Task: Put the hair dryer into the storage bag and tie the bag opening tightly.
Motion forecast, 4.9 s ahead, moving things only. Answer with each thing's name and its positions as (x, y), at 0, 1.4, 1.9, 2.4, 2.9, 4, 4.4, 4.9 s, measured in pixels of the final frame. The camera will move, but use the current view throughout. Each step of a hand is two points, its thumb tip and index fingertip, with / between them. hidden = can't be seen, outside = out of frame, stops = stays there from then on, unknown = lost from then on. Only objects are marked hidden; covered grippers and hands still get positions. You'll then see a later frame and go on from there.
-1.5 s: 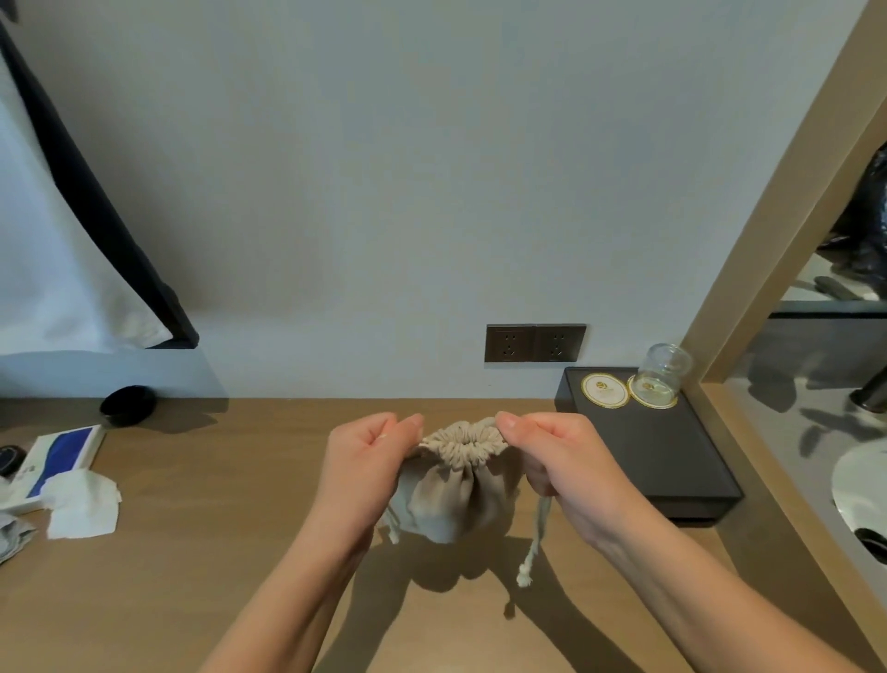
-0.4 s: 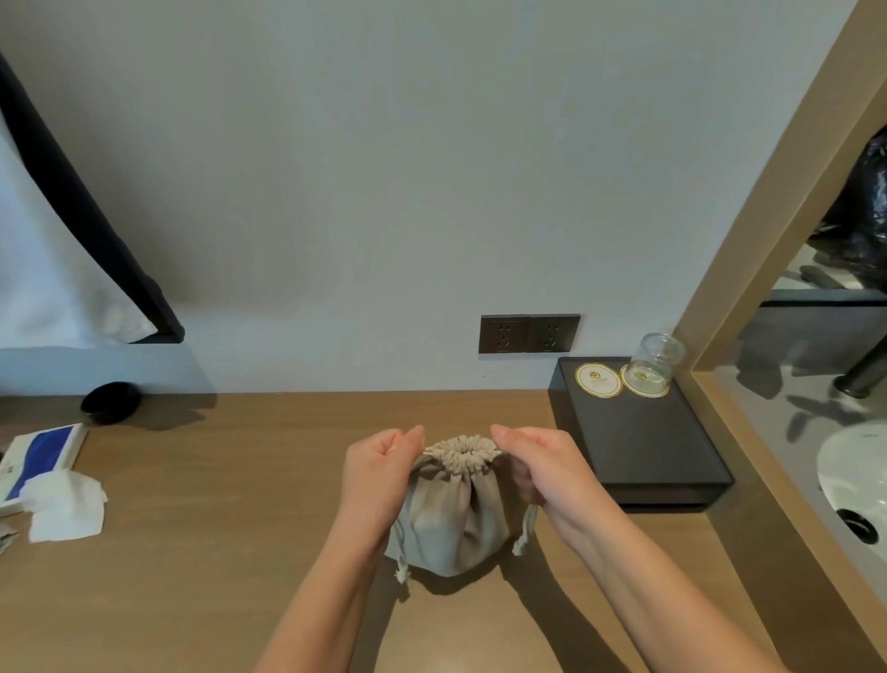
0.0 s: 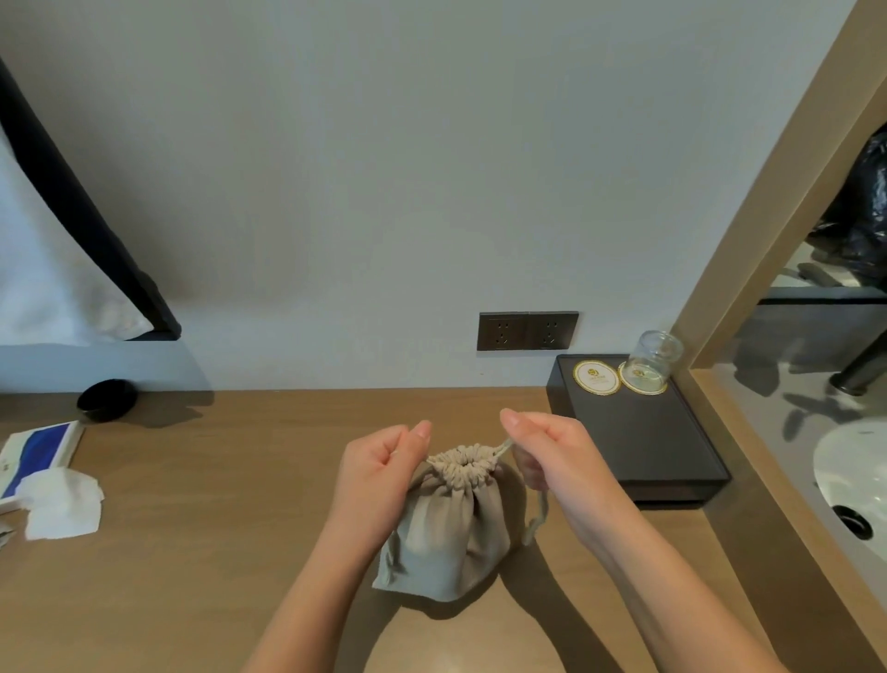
beige drawstring storage bag: (448, 527) (452, 557) (450, 548) (454, 540) (458, 523) (459, 532) (465, 539) (468, 543)
left hand: (423, 425)/(400, 477) (476, 357)/(463, 377) (442, 448)/(453, 438) (451, 434)/(447, 442) (427, 434)/(432, 437) (456, 438)/(463, 445) (473, 438)/(487, 441) (456, 426)/(472, 439)
right hand: (503, 411)/(541, 461) (437, 448)/(434, 485) (445, 425)/(438, 466) (454, 421)/(442, 460) (465, 430)/(453, 456) (475, 431)/(471, 428) (487, 432)/(493, 435) (488, 443)/(496, 446)

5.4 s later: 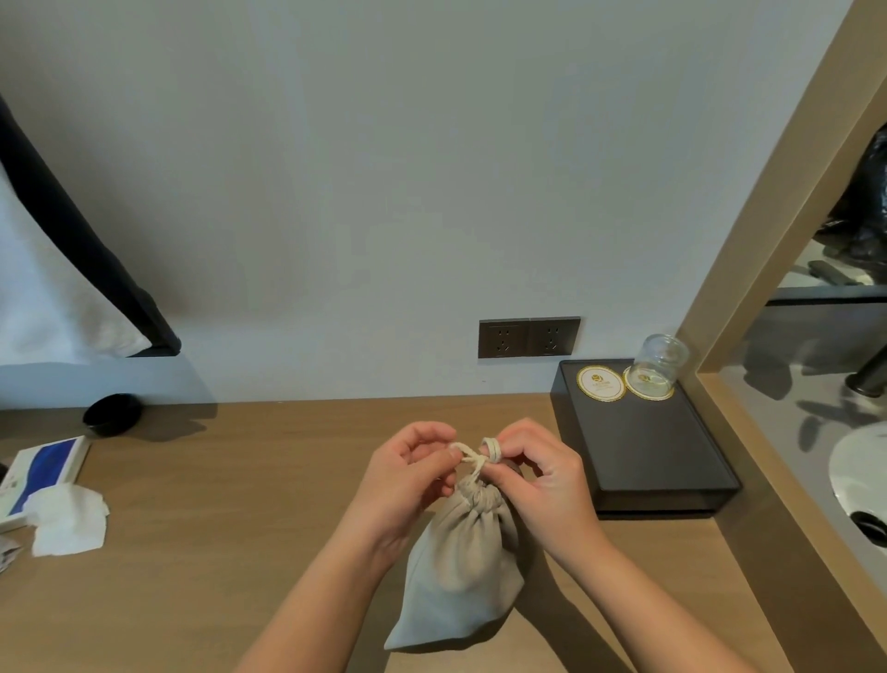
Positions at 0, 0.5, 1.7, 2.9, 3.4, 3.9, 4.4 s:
beige drawstring storage bag: (462, 566) (463, 568) (460, 581) (472, 582) (472, 595) (472, 596) (481, 606)
left hand: (462, 456)/(456, 438) (447, 476)/(432, 448) (430, 487)/(389, 478) (478, 477)/(473, 489) (462, 522)/(458, 518) (492, 489)/(484, 472) (496, 526)/(500, 551)
right hand: (478, 462)/(489, 464) (496, 468)/(501, 480) (518, 477)/(515, 498) (526, 459)/(508, 473) (520, 457)/(503, 478) (518, 461)/(503, 485) (519, 464)/(501, 480)

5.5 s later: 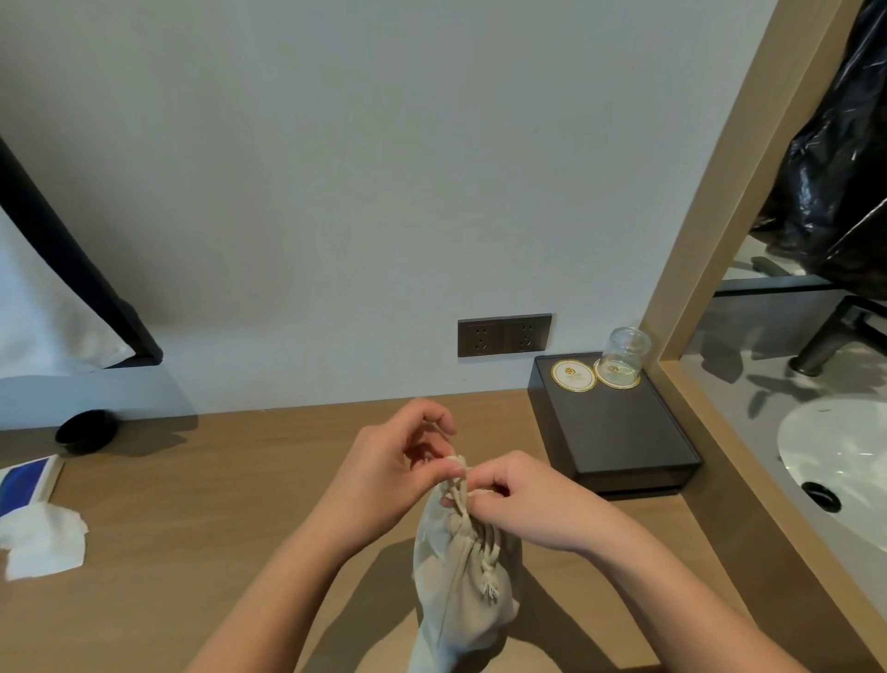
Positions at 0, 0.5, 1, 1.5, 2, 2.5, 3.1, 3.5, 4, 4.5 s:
beige drawstring storage bag: (464, 580) (462, 578) (468, 565) (471, 574) (486, 570) (499, 562) (489, 555) stops
left hand: (460, 467)/(455, 432) (452, 481)/(459, 470) (451, 497)/(437, 523) (483, 487)/(493, 465) (491, 475)/(498, 477) (503, 468)/(494, 486) (498, 475)/(510, 473) (501, 477)/(504, 475) (504, 483)/(508, 479) (507, 476)/(510, 478)
right hand: (465, 500)/(478, 525) (452, 483)/(476, 519) (474, 452)/(460, 474) (488, 501)/(483, 491) (491, 481)/(489, 468) (504, 465)/(496, 461) (520, 471)/(511, 472) (520, 469)/(515, 467) (523, 473)/(516, 472) (526, 468)/(522, 467)

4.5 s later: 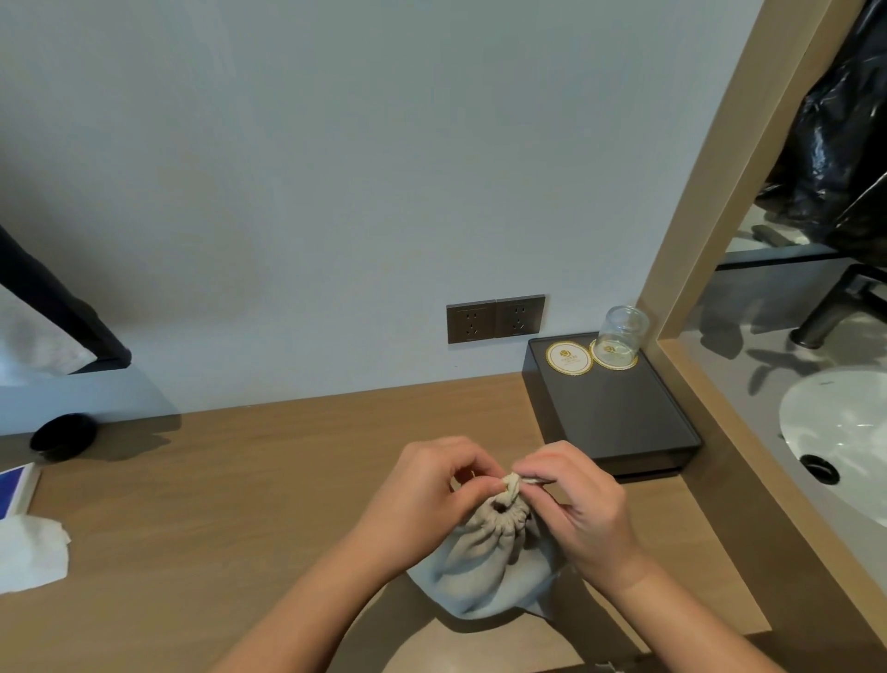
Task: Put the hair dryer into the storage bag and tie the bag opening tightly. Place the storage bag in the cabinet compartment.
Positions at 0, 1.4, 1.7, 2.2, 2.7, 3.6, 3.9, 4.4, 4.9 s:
beige drawstring storage bag: (486, 561) (482, 541) (484, 540) (494, 543) (503, 545) outside outside outside outside
left hand: (500, 479)/(504, 482) (420, 453)/(450, 461) (416, 457)/(450, 459) (429, 471)/(451, 471) (457, 482)/(457, 484) (351, 609)/(434, 645) outside outside outside
right hand: (520, 469)/(516, 467) (514, 468)/(529, 476) (513, 466)/(532, 474) (512, 462)/(535, 472) (510, 540)/(490, 454) (465, 618)/(425, 639) outside outside unknown

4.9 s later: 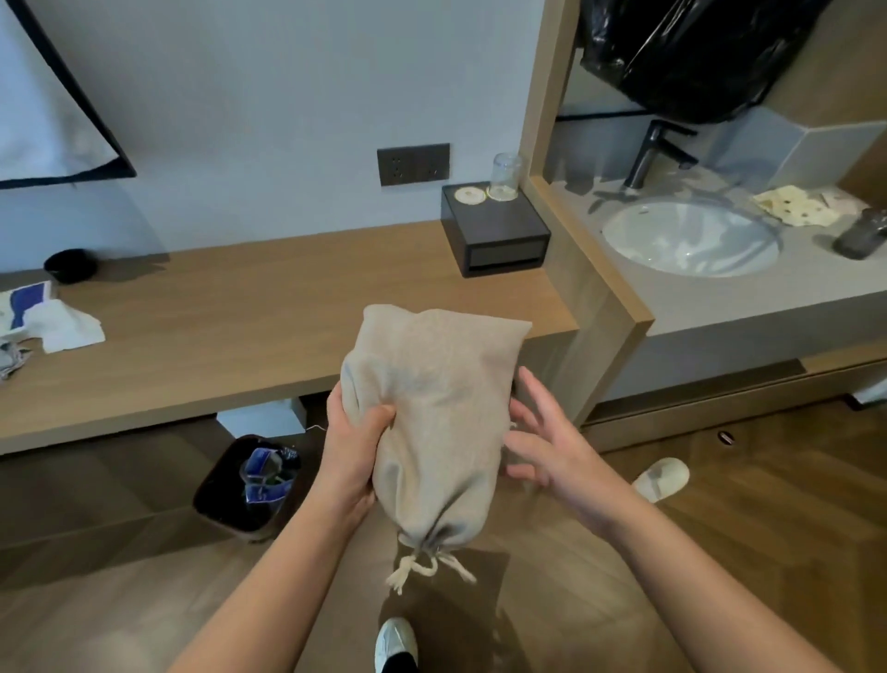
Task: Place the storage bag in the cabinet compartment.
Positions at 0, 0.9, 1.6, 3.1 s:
beige drawstring storage bag: (437, 416) (462, 450) (437, 409) (425, 382)
left hand: (397, 407)/(376, 371) (451, 459)/(424, 444) (429, 426)/(412, 422) (454, 437)/(447, 418)
right hand: (487, 430)/(510, 362) (473, 458)/(488, 449) (448, 420)/(468, 404) (462, 425)/(469, 402)

